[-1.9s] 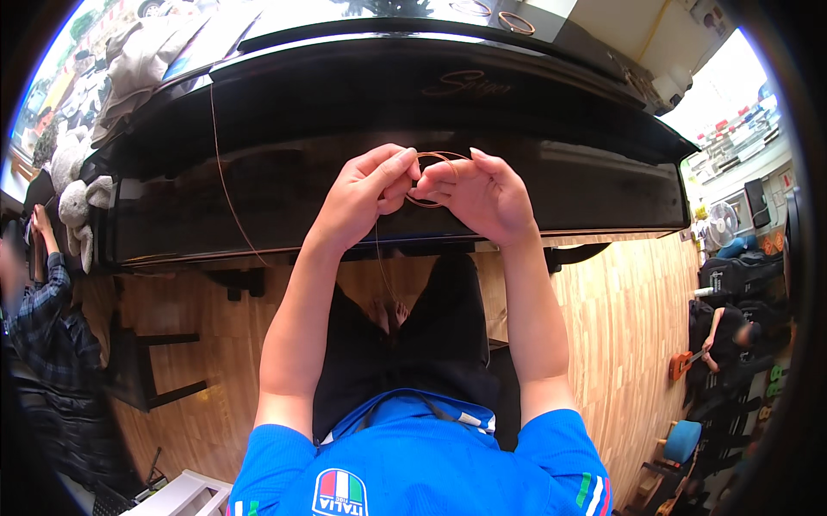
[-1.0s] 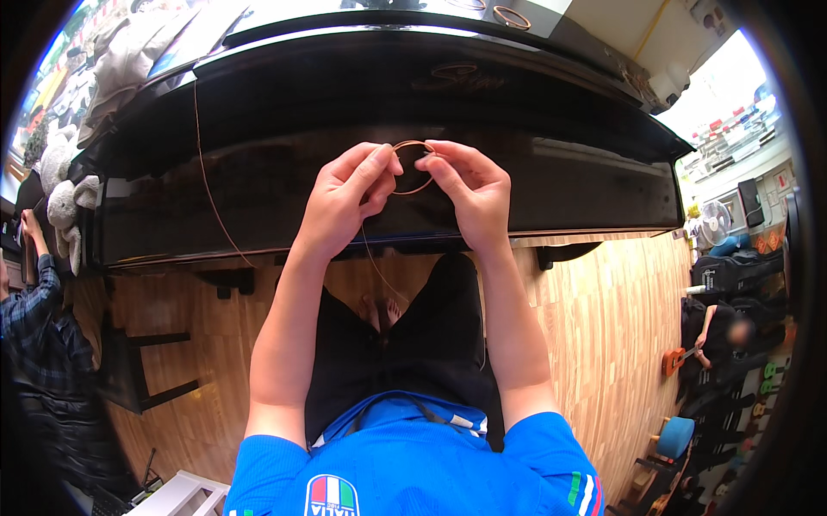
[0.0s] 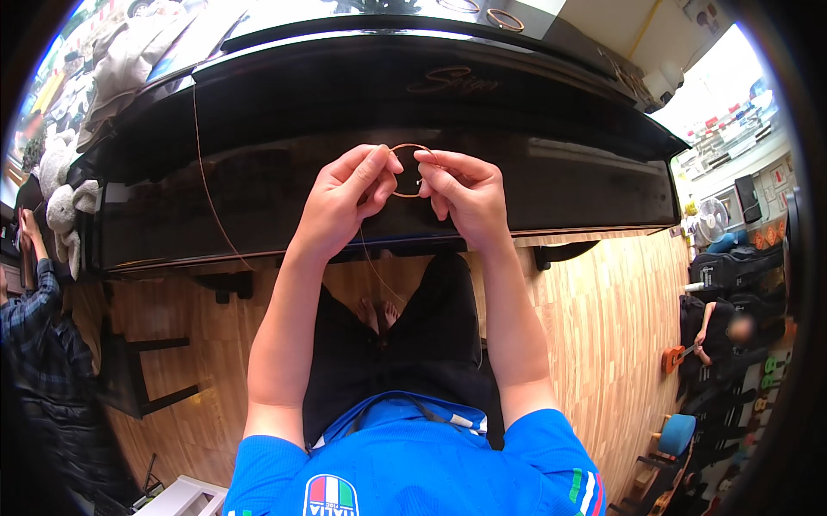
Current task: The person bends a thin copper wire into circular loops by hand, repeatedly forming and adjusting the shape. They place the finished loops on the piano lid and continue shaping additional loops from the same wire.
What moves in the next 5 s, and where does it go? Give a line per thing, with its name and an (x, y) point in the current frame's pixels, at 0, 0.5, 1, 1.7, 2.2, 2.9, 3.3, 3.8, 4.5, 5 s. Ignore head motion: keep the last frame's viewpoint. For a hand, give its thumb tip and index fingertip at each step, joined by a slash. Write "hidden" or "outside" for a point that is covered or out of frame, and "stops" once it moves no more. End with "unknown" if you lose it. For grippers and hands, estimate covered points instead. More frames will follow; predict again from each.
thin copper wire: (408, 170) (397, 169) (409, 146) (457, 122) (428, 118) (434, 134) (445, 150) (432, 146) (419, 141) (361, 122)
left hand: (376, 149)/(396, 170) (362, 143)/(385, 160) (369, 141)/(393, 139) (361, 239)/(366, 238) (352, 130)/(369, 120) (410, 149)/(434, 156) (428, 166)/(425, 152) (447, 175)/(419, 139) (377, 123)/(385, 114) (330, 127)/(349, 117)
right hand: (428, 170)/(417, 154) (432, 162)/(412, 153) (439, 140)/(429, 139) (494, 129)/(476, 123) (465, 138)/(457, 137) (455, 141)/(451, 144) (448, 145)/(447, 147) (451, 143)/(451, 145) (443, 143)/(440, 146) (430, 169)/(423, 144)

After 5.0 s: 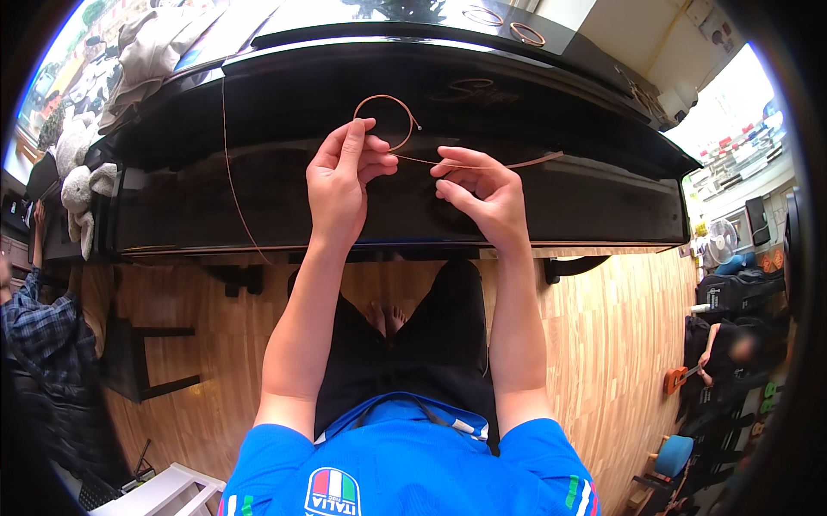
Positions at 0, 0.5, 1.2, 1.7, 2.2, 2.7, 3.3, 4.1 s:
thin copper wire: (385, 125) (401, 139) (423, 172) (424, 177) (365, 129) (422, 162) (429, 173) (433, 177)
left hand: (355, 128)/(374, 120) (371, 130)/(387, 119) (410, 153)/(417, 145) (417, 157)/(422, 152) (330, 126)/(350, 111) (399, 142)/(414, 136) (418, 156)/(423, 149) (418, 164)/(429, 155)
right hand: (449, 175)/(444, 151) (483, 153)/(473, 144) (449, 174)/(444, 157) (460, 160)/(459, 147) (452, 169)/(449, 165) (470, 152)/(479, 124) (452, 170)/(445, 154) (499, 154)/(491, 140)

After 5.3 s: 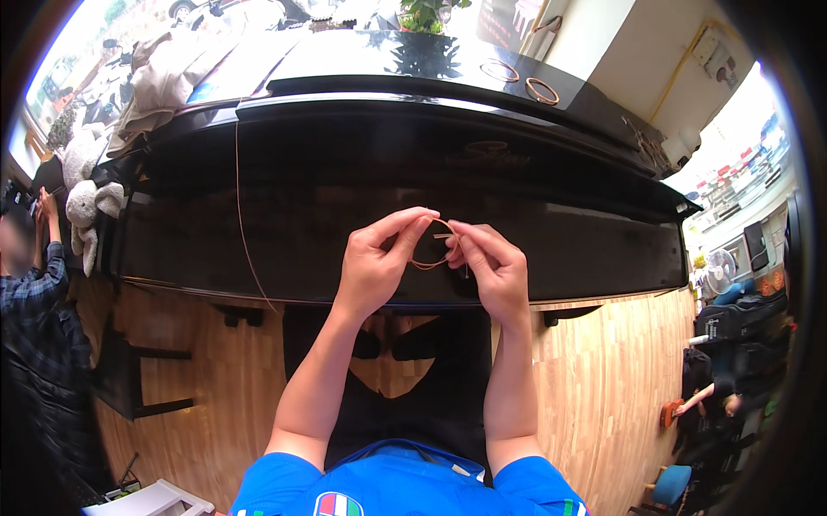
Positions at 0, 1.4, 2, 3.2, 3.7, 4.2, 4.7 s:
thin copper wire: (430, 243) (439, 240) (448, 248) (438, 260) (443, 250) (443, 254) (436, 230)
left hand: (423, 223)/(432, 212) (426, 227)/(429, 206) (435, 245)/(441, 239) (423, 226)/(424, 214) (432, 237)/(438, 209) (426, 247)/(437, 220) (411, 226)/(413, 210)
right hand: (462, 239)/(451, 222) (461, 237)/(449, 218) (464, 236)/(452, 222) (461, 245)/(455, 235) (464, 242)/(461, 231) (464, 241)/(461, 227) (462, 243)/(469, 219)

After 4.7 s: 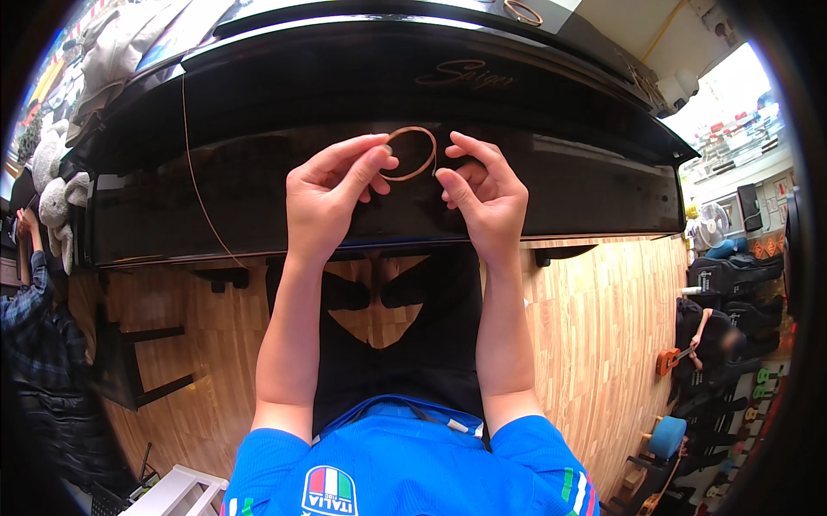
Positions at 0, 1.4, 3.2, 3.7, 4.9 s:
thin copper wire: (408, 154) (434, 195) outside stops
thin copper wire: (193, 178) (193, 178) (193, 178) (185, 161) (324, 214)
left hand: (380, 154)/(383, 138) (418, 177)/(421, 166) outside (212, 6)/(204, 15) (310, 233)/(319, 230)
right hand: (442, 171)/(448, 144) (437, 236)/(431, 197) (452, 163)/(440, 161) (456, 160)/(443, 160) (455, 174)/(418, 165)

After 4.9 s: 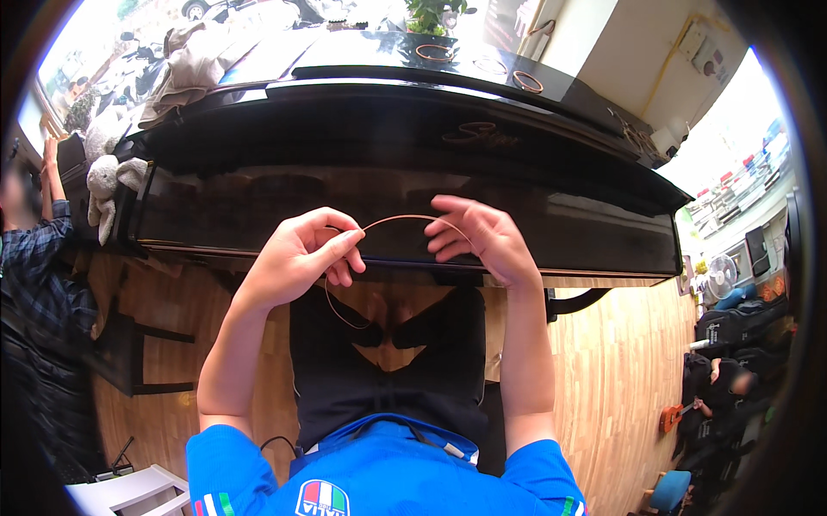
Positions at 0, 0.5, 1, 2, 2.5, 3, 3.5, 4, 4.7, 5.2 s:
thin copper wire: (363, 230) (410, 214) (454, 247) (432, 240) (469, 202) (458, 241) (497, 203) (478, 222) (483, 234) (433, 257)
left hand: (355, 236)/(360, 238) (400, 212)/(409, 210) (442, 257)/(444, 252) (420, 244)/(421, 242) (401, 206)/(408, 214) (440, 278)/(446, 274) (419, 260)/(425, 258) (434, 297)/(440, 292) (421, 245)/(434, 260) (419, 269)/(419, 262)
right hand: (466, 208)/(438, 202) (479, 227)/(467, 252) (515, 181)/(495, 175) (441, 234)/(428, 245) (538, 213)/(528, 229) (466, 213)/(448, 202) (544, 187)/(531, 173) (500, 208)/(475, 199) (530, 219)/(519, 215) (443, 254)/(436, 272)

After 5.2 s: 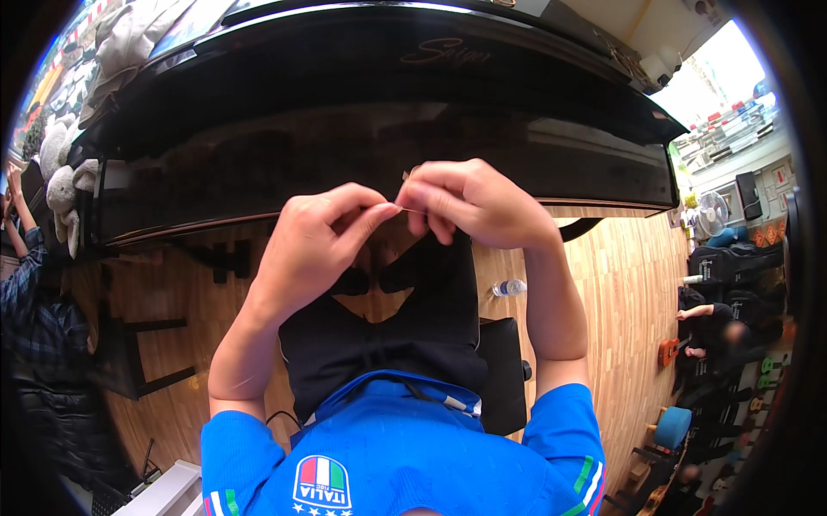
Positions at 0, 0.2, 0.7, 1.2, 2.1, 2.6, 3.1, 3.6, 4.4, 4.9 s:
thin copper wire: (406, 193) (408, 204) (382, 139) (389, 138) (402, 138) (402, 137) (404, 140) (392, 132) (388, 138) (394, 129)
left hand: (387, 209)/(387, 201) (390, 188)/(392, 192) (347, 110)/(376, 128) (361, 114)/(386, 132) (376, 124)/(390, 135) (383, 128)/(396, 137) (385, 128)/(397, 133) (372, 116)/(388, 124) (366, 112)/(384, 117) (374, 117)/(391, 122)
right hand: (413, 189)/(408, 211) (425, 188)/(432, 224) (401, 116)/(396, 139) (406, 112)/(396, 133) (433, 110)/(402, 142) (442, 116)/(421, 144) (419, 147)/(427, 146) (411, 114)/(402, 108) (427, 138)/(386, 139) (403, 121)/(402, 109)

